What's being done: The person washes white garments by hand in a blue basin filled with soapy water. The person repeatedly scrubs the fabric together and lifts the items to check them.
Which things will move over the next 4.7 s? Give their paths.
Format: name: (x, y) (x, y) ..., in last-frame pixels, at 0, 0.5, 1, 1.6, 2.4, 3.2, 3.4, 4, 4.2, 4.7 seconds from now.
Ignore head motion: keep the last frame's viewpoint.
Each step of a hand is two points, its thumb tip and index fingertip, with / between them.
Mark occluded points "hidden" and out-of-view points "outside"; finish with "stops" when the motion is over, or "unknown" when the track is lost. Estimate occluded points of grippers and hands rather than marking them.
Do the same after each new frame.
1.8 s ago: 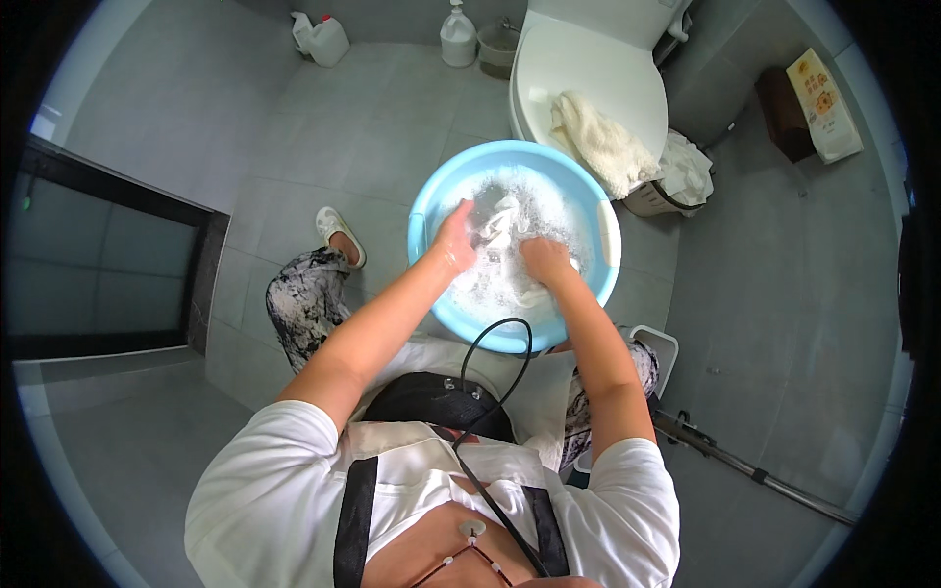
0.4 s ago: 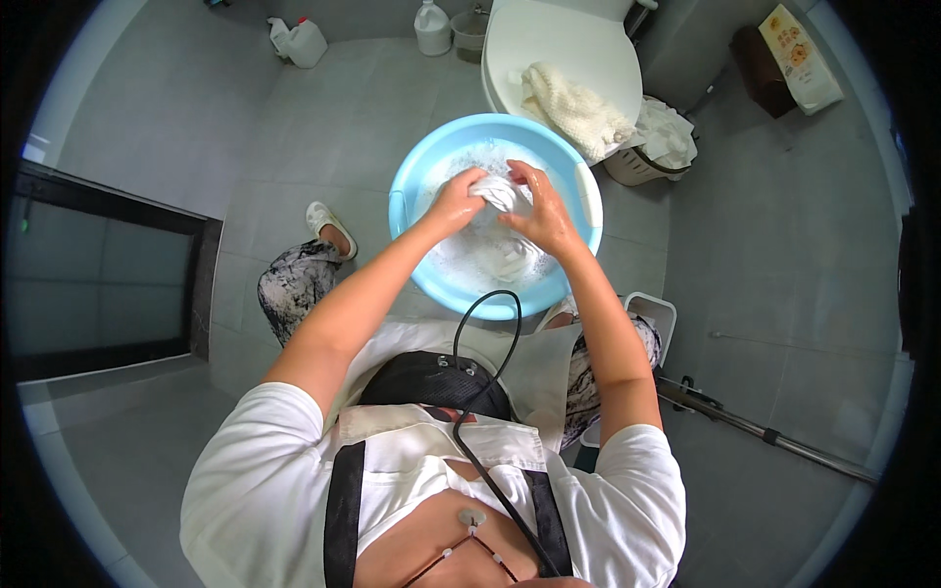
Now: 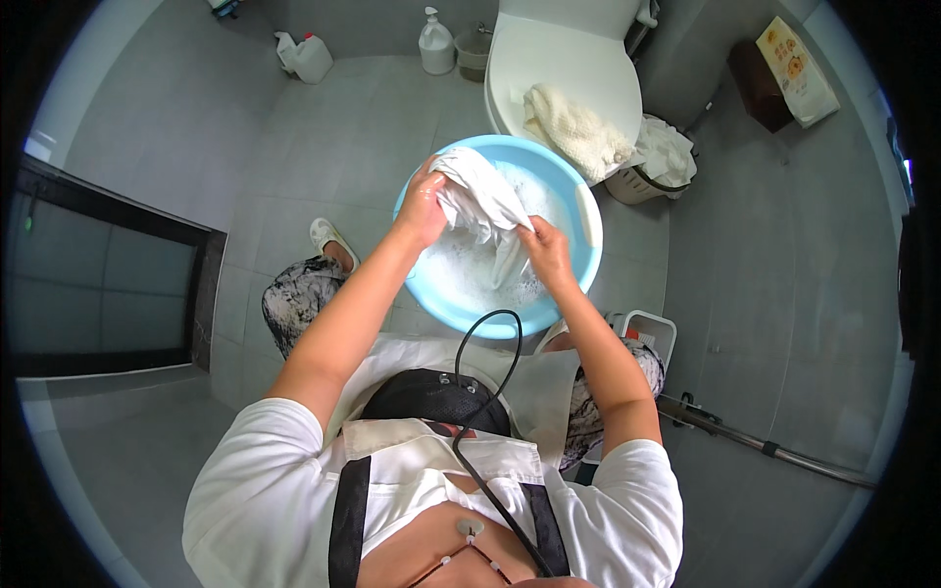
white garment: (482, 198) (520, 221) (493, 235) (505, 242) (484, 222) (508, 243) (507, 242) (500, 248) (470, 230) (480, 214)
left hand: (447, 176)/(457, 155) (460, 235)/(464, 213) (470, 239)/(473, 219) (475, 246)/(476, 227) (454, 179)/(480, 179) (498, 202)/(511, 211) (481, 203)/(482, 204) (480, 211)/(481, 187) (443, 184)/(451, 164) (454, 161)/(467, 139)
right hand: (519, 232)/(521, 226) (566, 183)/(546, 181) (508, 261)/(514, 213) (523, 230)/(514, 217) (493, 236)/(490, 202) (517, 196)/(524, 195) (543, 188)/(537, 198) (529, 242)/(534, 228) (554, 247)/(555, 224) (515, 203)/(497, 205)

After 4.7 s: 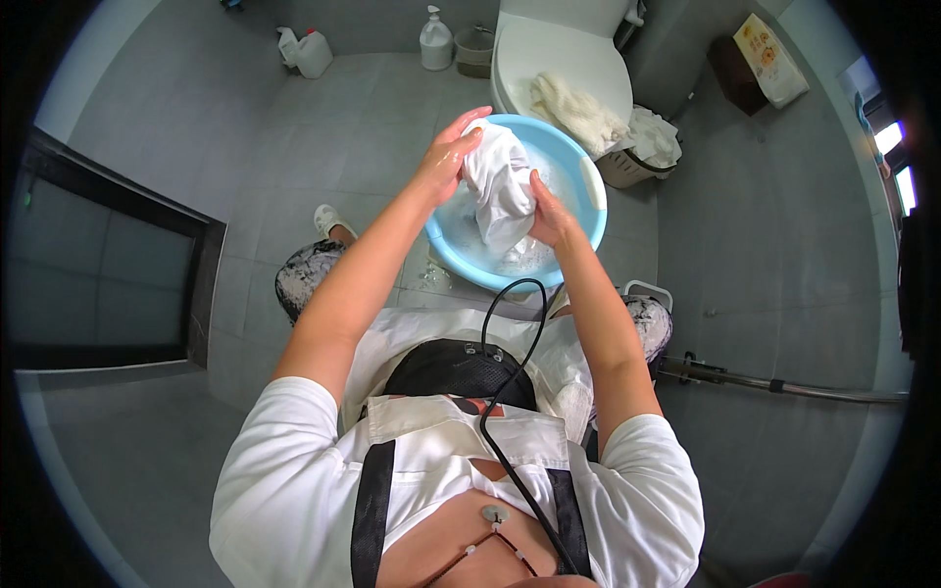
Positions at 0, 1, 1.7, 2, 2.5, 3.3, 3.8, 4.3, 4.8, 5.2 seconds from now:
white garment: (500, 185) (527, 161) (509, 214) (505, 231) (507, 194) (511, 205) (510, 200) (504, 233) (504, 213) (500, 194)
left hand: (482, 132)/(491, 114) (494, 121)/(491, 122) (484, 246)/(495, 196) (479, 238)/(484, 231) (475, 175)/(479, 168) (498, 163)/(516, 174) (490, 160)/(493, 169) (488, 245)/(491, 205) (483, 218)/(479, 204) (479, 149)/(500, 153)
right hand: (530, 176)/(511, 180) (627, 120)/(624, 114) (524, 241)/(528, 197) (527, 232)/(528, 223) (552, 185)/(547, 179) (516, 172)/(526, 170) (544, 170)/(555, 166) (522, 257)/(515, 214) (524, 195)/(522, 183) (507, 187)/(515, 164)

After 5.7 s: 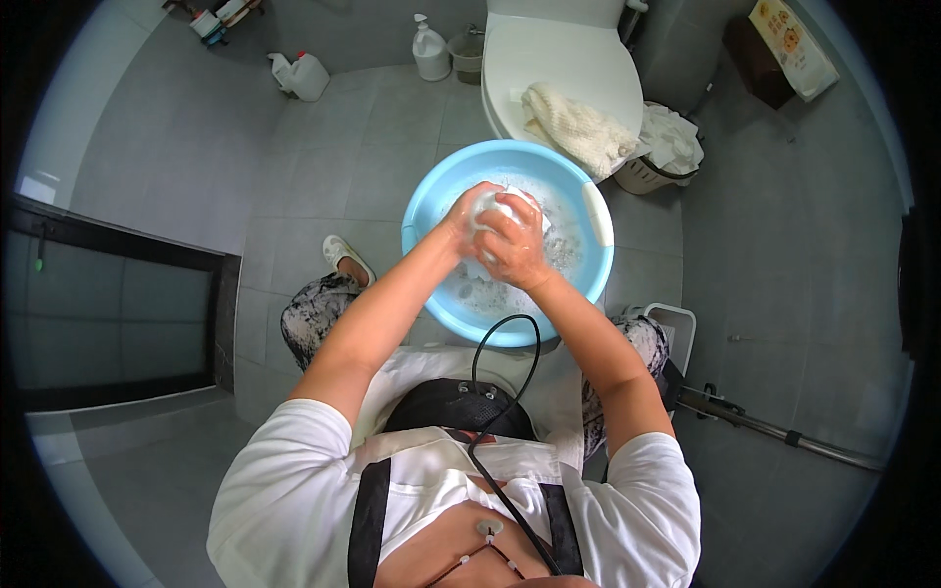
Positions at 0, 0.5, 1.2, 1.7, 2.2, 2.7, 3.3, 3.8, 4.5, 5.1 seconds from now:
white garment: (500, 218) (511, 232) (511, 222) (540, 201) (538, 168) (512, 183) (515, 192) (517, 203) (522, 188) (519, 115)
left hand: (496, 185)/(510, 196) (493, 194)/(492, 194) (500, 192)/(501, 196) (509, 205)/(503, 177) (512, 190)/(515, 179) (447, 93)/(467, 100) (493, 147)/(491, 113) (469, 147)/(476, 127) (465, 137)/(482, 120) outside
right hand: (475, 246)/(487, 240) (550, 173)/(540, 179) (529, 249)/(540, 218) (574, 166)/(557, 162) (612, 93)/(591, 92) (569, 135)/(566, 118) (583, 119)/(567, 128) (591, 162)/(583, 140) (576, 155)/(573, 140) outside

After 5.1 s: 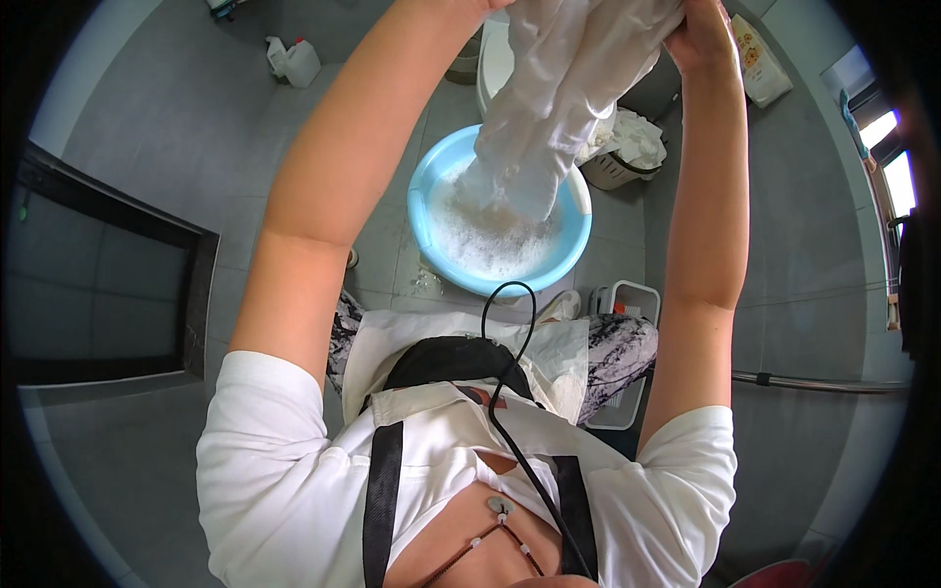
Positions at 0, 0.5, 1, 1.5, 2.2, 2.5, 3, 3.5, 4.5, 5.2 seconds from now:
white garment: (551, 88) (528, 143) (510, 195) (504, 213) (511, 200) (516, 172) (512, 169) (500, 206) (502, 197) (506, 205)
left hand: outside (495, 94)/(505, 93) (489, 172)/(481, 148) (487, 225)/(488, 199) (470, 204)/(476, 181) (467, 176)/(473, 151) (446, 144)/(448, 123) (482, 190)/(472, 173) (467, 163)/(481, 164) (496, 171)/(509, 182)
right hand: outside (588, 125)/(581, 111) (546, 183)/(555, 162) (509, 222)/(525, 197) (541, 181)/(542, 171) (563, 126)/(552, 119) (594, 132)/(586, 123) (519, 194)/(532, 180) (525, 177)/(526, 171) (495, 191)/(504, 180)

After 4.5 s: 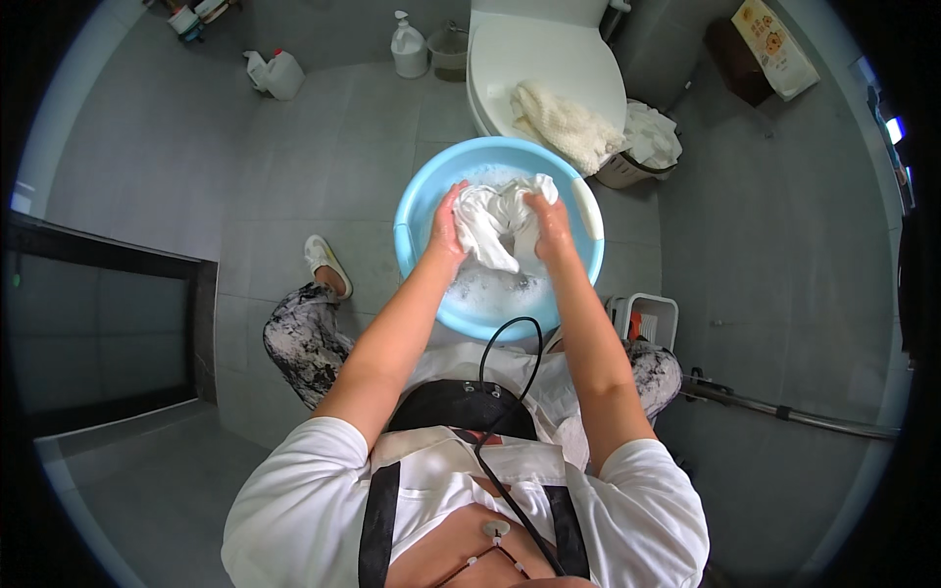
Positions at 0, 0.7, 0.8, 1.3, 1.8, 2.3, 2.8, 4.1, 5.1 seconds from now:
white garment: (500, 220) (504, 232) (505, 241) (500, 228) (501, 254) (494, 229) (493, 225) (497, 240) (492, 231)
left hand: (457, 185)/(474, 182) (490, 191)/(507, 202) (499, 200)/(512, 210) (472, 224)/(464, 196) (479, 240)/(475, 217) (465, 214)/(464, 189) (482, 197)/(490, 191) (481, 255)/(478, 229) (477, 192)/(488, 189)
right hand: (524, 198)/(525, 189) (489, 219)/(500, 204) (510, 198)/(522, 194) (532, 219)/(532, 190) (518, 242)/(524, 229) (536, 228)/(541, 215) (474, 235)/(494, 213) (503, 246)/(512, 220) (485, 236)/(494, 219)

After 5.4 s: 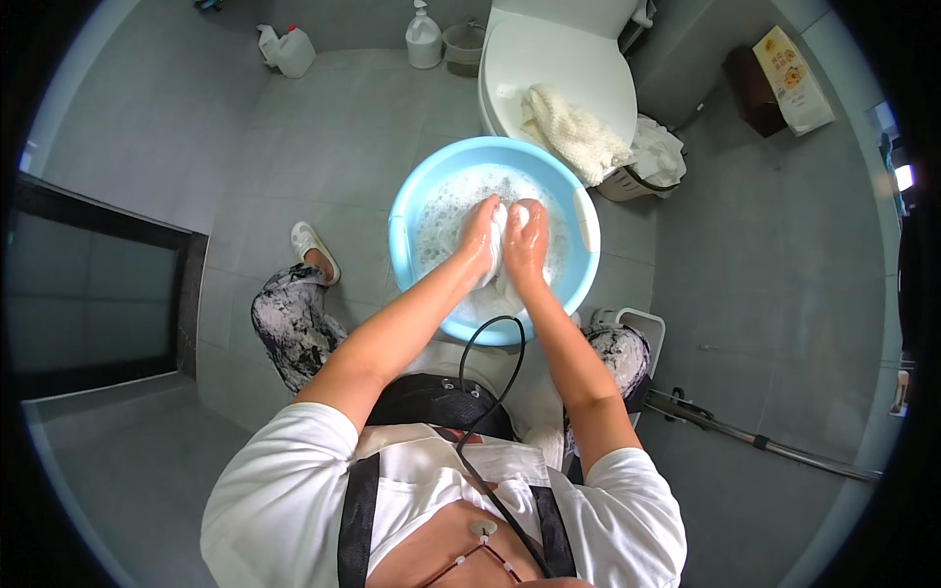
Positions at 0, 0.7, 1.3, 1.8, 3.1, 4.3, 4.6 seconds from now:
white garment: (501, 232) (504, 229) (495, 258) (505, 235) (506, 231) (500, 228) (493, 239)
left hand: (491, 194)/(502, 198) (460, 224)/(469, 198) (465, 243)/(469, 235) (450, 236)/(455, 230) (466, 198)/(479, 197) (459, 183)/(456, 193) (466, 241)/(471, 207)
right hand: (511, 209)/(518, 206) (543, 233)/(543, 217) (523, 253)/(521, 243) (554, 235)/(550, 224) (534, 218)/(541, 197) (552, 204)/(557, 203) (524, 246)/(519, 226)

